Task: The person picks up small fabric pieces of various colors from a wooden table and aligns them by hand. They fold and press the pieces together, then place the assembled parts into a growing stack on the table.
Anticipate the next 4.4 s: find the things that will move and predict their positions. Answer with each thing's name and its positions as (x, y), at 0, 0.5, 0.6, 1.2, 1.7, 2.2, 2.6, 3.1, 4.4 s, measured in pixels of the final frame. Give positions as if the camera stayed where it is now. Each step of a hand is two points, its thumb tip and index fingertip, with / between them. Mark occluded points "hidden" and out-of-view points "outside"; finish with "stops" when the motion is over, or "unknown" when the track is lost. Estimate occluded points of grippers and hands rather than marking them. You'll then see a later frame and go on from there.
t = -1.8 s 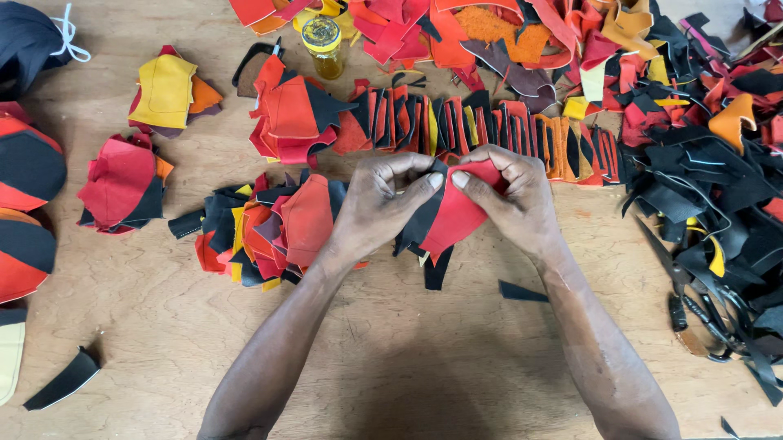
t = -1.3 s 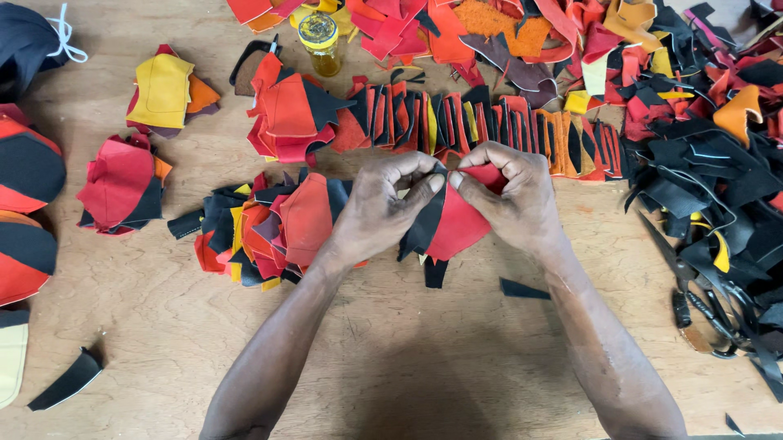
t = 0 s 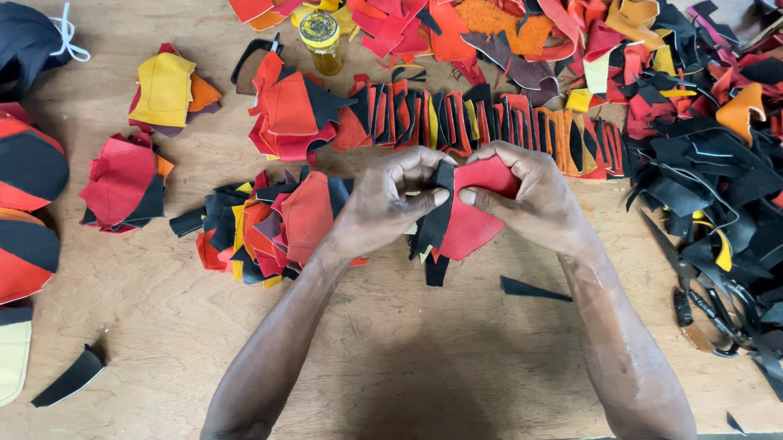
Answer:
red and black leather panel: (465, 210) (464, 212) (466, 211) (467, 201) (478, 201) (475, 239) (488, 319) (460, 324) (458, 327)
thin black pointed tool: (529, 288) (529, 288) (529, 288) (529, 288) (529, 288) (529, 288) (541, 286) (466, 294) (456, 301)
left hand: (443, 199)/(451, 170) (448, 193)/(450, 162) (446, 193)/(450, 164) (447, 193)/(446, 168) (454, 196)/(452, 181) (463, 210)/(468, 196) (471, 330)/(480, 313) (460, 408)/(480, 356) (459, 408)/(479, 355)
right hand: (463, 197)/(467, 173) (463, 196)/(468, 173) (464, 194)/(466, 170) (468, 185)/(479, 168) (466, 209)/(469, 188) (483, 271)/(484, 235) (547, 304)/(549, 281) (476, 300)/(475, 298) (466, 309)/(472, 304)

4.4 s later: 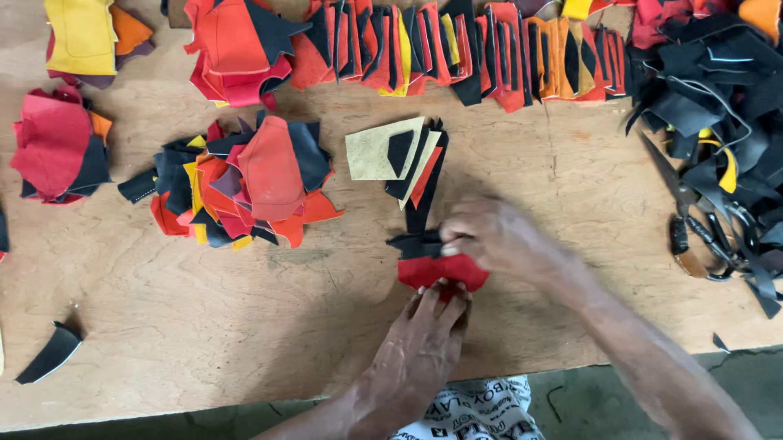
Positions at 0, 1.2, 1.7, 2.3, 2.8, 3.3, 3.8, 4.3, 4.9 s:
red and black leather panel: (440, 265) (343, 189) (246, 145) (255, 160) stops
tapered black leather piece: (423, 199) (423, 199) (423, 199) (423, 199) (423, 199) (421, 200) (430, 198) (429, 183) (484, 94)
thin black pointed tool: (438, 238) (538, 220) stops
cream and black leather pieces: (388, 153) (388, 153) (388, 153) (388, 153) (388, 153) (405, 160) (402, 165) (399, 179) (410, 196)
left hand: (443, 345)/(463, 293) (218, 145)/(198, 133) (264, 184)/(249, 145) (418, 185)/(400, 132) (416, 189)/(415, 136) (414, 171)/(412, 105) (415, 181)/(414, 137) (410, 161)/(403, 148) (425, 155)/(424, 135)
right hand: (449, 246)/(455, 241) (381, 220)/(378, 193) (297, 199)/(267, 160) (427, 178)/(440, 123) (440, 168)/(434, 120) (436, 156)/(438, 131) (436, 155)/(434, 141) (446, 144)/(447, 129) (500, 120)/(504, 113)

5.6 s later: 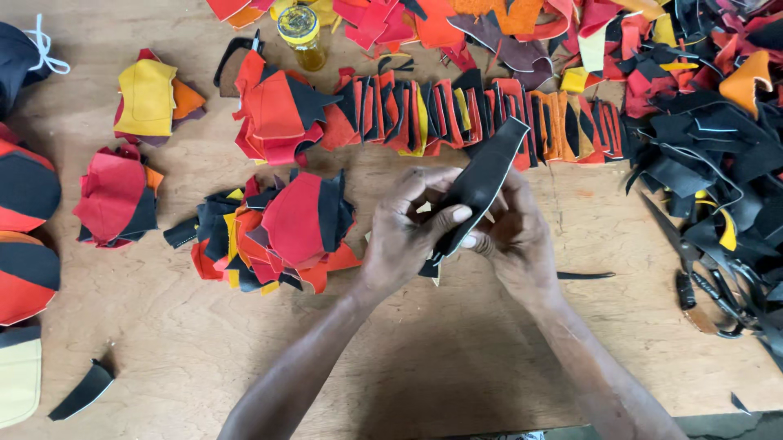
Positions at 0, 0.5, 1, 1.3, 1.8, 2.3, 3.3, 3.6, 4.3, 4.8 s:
tapered black leather piece: (477, 189) (430, 157) (421, 155) (430, 169) (411, 185) (415, 188) stops
orange triangular leather piece: hidden (482, 189) (529, 156) (489, 152) (476, 166) (469, 169) stops
left hand: (469, 210)/(462, 176) (416, 165)/(396, 169) (417, 159)/(415, 122) (434, 172)/(435, 139) (433, 159)/(441, 127) (433, 161)/(438, 130) (434, 160)/(439, 128) (437, 161)/(438, 124) (437, 162)/(442, 128) (440, 163)/(440, 121)
right hand: (459, 239)/(482, 169) (492, 204)/(489, 204) (529, 169)/(552, 135) (490, 157)/(498, 116) (474, 164)/(482, 131) (466, 167)/(476, 136) (465, 164)/(473, 135) stops

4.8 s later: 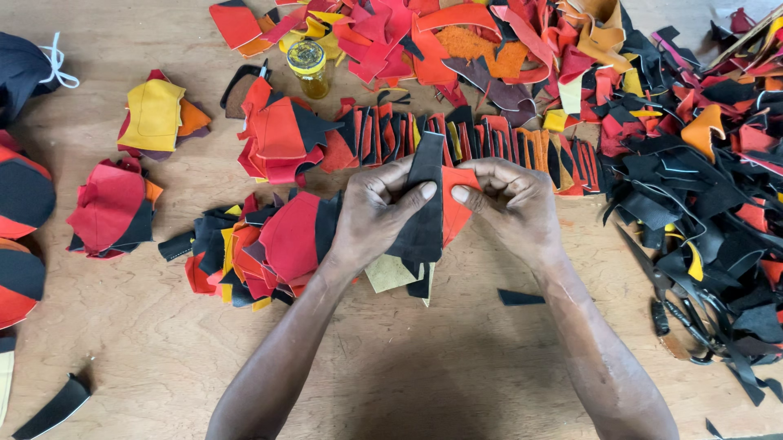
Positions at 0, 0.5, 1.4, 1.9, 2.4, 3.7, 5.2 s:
tapered black leather piece: (421, 205) (428, 200) (436, 216) (436, 229) (479, 172) (467, 192) (471, 193)
orange triangular leather piece: (456, 199) (465, 195) (470, 221) (471, 232) (433, 169) (429, 196) (426, 203)
left hand: (433, 189)/(433, 154) (440, 203)/(432, 142) (448, 202)/(449, 191) (448, 206)/(450, 197) (436, 208)/(425, 169) (433, 206)/(435, 180) (428, 192)/(430, 168)
right hand: (454, 194)/(459, 171) (459, 206)/(465, 177) (468, 187)/(469, 183) (462, 191)/(466, 192) (483, 182)/(505, 140) (459, 205)/(473, 160) (455, 198)/(460, 177)

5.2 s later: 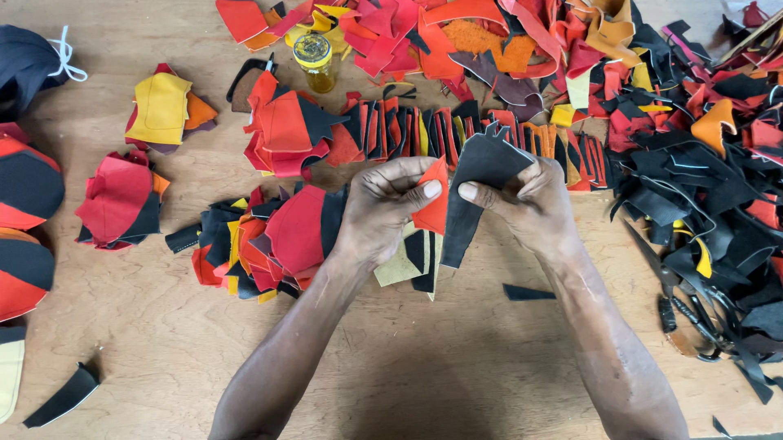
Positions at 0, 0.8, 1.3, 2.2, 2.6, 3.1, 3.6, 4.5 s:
tapered black leather piece: (477, 189) (472, 187) (469, 186) (463, 202) (459, 202) (459, 205) (465, 210) (476, 225)
orange triangular leather piece: (432, 199) (431, 189) (428, 183) (422, 219) (419, 218) (422, 224) (426, 229) (440, 216)
left hand: (435, 188)/(437, 164) (440, 187)/(440, 164) (437, 181)/(432, 164) (433, 182)/(433, 160) (431, 181)/(430, 161) (434, 184)/(437, 171) (435, 191)/(438, 186) (456, 208)/(459, 183)
right hand: (461, 194)/(467, 173) (458, 188)/(467, 174) (456, 187)/(462, 173) (457, 194)/(461, 174) (450, 192)/(462, 183) (451, 195)/(458, 179) (457, 193)/(458, 187) (469, 200)/(469, 189)

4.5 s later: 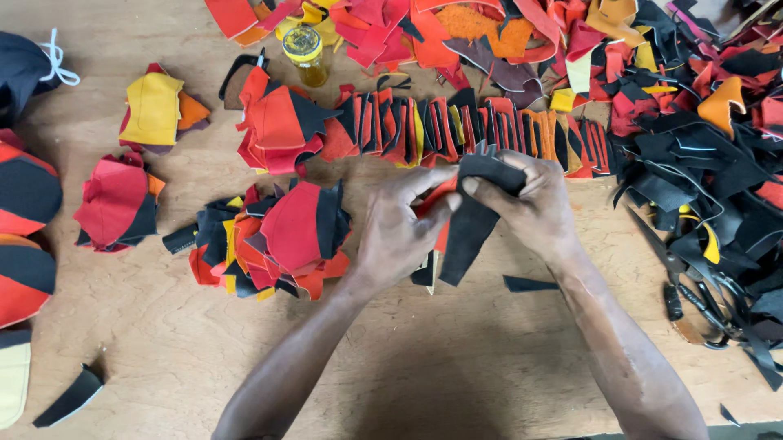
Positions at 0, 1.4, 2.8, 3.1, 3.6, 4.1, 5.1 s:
tapered black leather piece: (475, 214) (477, 310) (433, 326) (433, 328) (475, 299) (464, 280) (283, 130)
orange triangular leather piece: (438, 205) (454, 289) (426, 292) (424, 291) (444, 286) (436, 278) (254, 138)
thin black pointed tool: (530, 284) (520, 265) hidden (492, 267) (504, 246) (518, 233) (518, 233)
left hand: (453, 197)/(456, 170) (509, 408)/(487, 330) (504, 417)/(479, 331) (501, 413)/(481, 333) (481, 379)/(472, 317) (452, 293)/(439, 272) (364, 243)/(353, 211)
right hand: (467, 188)/(468, 176) (486, 277)/(484, 274) (444, 304)/(446, 299) (440, 307)/(443, 302) (496, 263)/(494, 254) (482, 278)/(485, 240) (420, 190)/(410, 171)

